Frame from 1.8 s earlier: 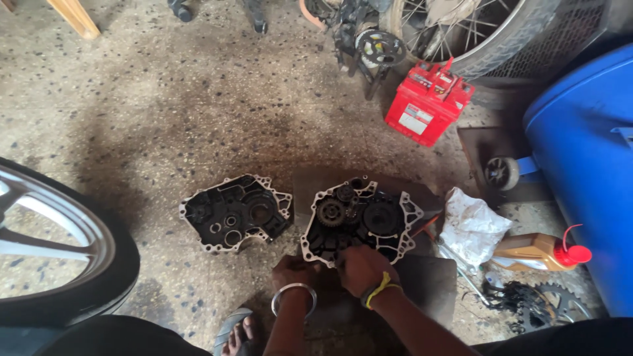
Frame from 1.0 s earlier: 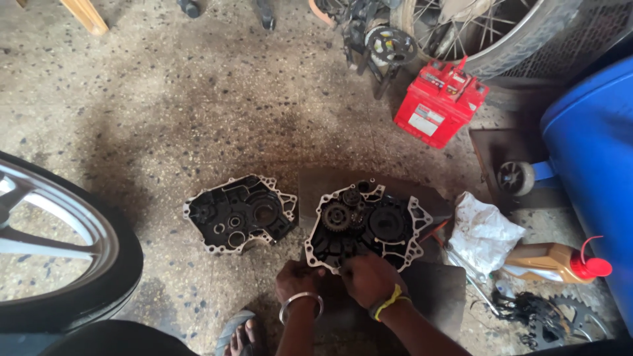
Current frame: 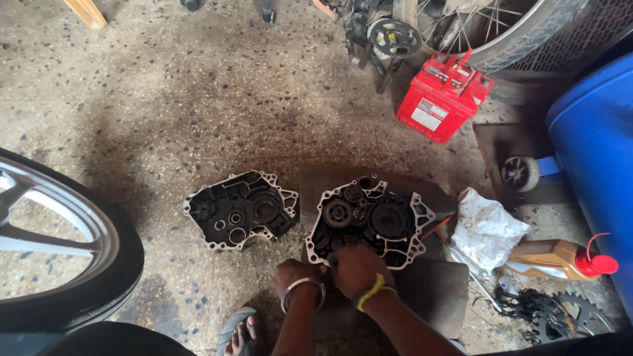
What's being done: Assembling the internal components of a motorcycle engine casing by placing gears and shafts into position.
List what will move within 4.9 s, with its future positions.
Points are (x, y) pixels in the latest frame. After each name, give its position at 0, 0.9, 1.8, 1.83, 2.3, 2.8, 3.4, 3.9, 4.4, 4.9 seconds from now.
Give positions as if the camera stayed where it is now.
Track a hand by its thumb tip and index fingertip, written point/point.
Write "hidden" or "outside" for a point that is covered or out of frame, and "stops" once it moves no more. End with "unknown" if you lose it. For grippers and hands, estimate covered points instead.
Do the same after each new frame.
right hand: (334, 270)/(337, 265) (332, 273)/(333, 269) (332, 268)/(335, 264) (333, 269)/(335, 264) (327, 272)/(330, 268) (327, 272)/(329, 266) (325, 272)/(327, 266) stops

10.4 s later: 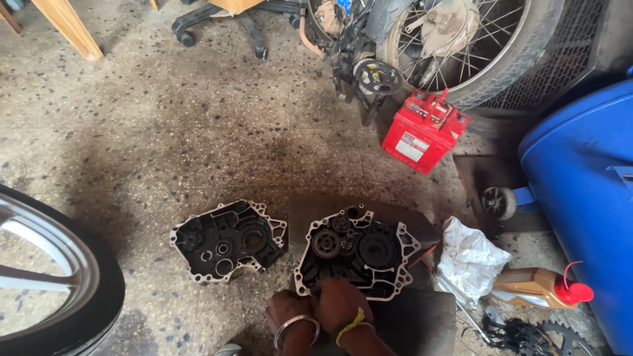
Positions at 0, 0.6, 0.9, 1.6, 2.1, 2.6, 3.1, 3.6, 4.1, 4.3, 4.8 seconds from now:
right hand: (312, 299)/(316, 296) (315, 302)/(315, 298) (311, 303)/(314, 298) (314, 301)/(316, 298) (314, 300)/(319, 301) (314, 304)/(320, 304) (323, 305)/(326, 306) (319, 304)/(320, 306) stops

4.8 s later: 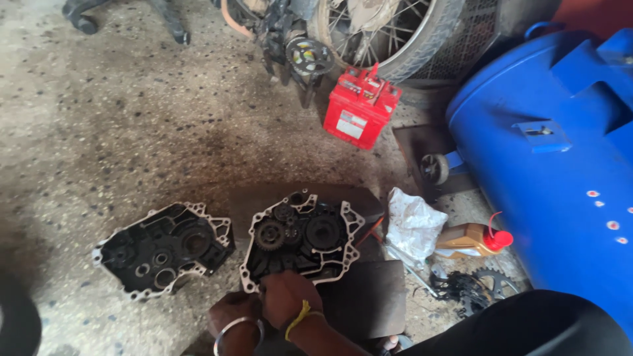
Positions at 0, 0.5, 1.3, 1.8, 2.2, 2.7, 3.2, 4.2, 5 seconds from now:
small thin metal tool: (258, 289) (257, 286) (255, 290) (249, 288) (248, 288) (253, 291) (251, 289) (245, 294) (253, 294)
right hand: (265, 295)/(268, 294) (259, 293)/(266, 289) (263, 295)/(265, 294) (261, 287)/(262, 290) (260, 286)/(261, 290) (257, 295)/(260, 295) (260, 293)/(260, 290) (254, 295)/(255, 295) (260, 294)/(261, 294)

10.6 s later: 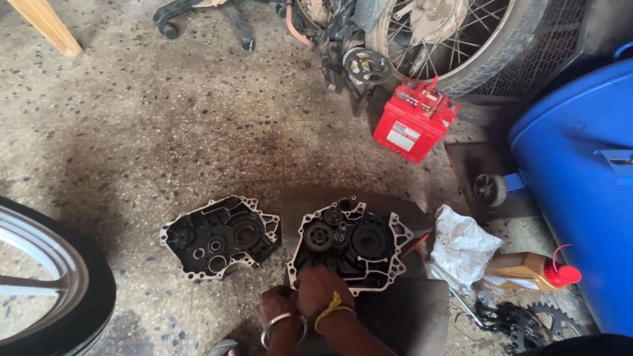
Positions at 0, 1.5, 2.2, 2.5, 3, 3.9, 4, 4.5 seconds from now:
right hand: (306, 289)/(308, 288) (314, 292)/(317, 286) (308, 285)/(304, 282) (308, 293)/(311, 288) (306, 292)/(310, 288) (301, 286)/(300, 282) stops

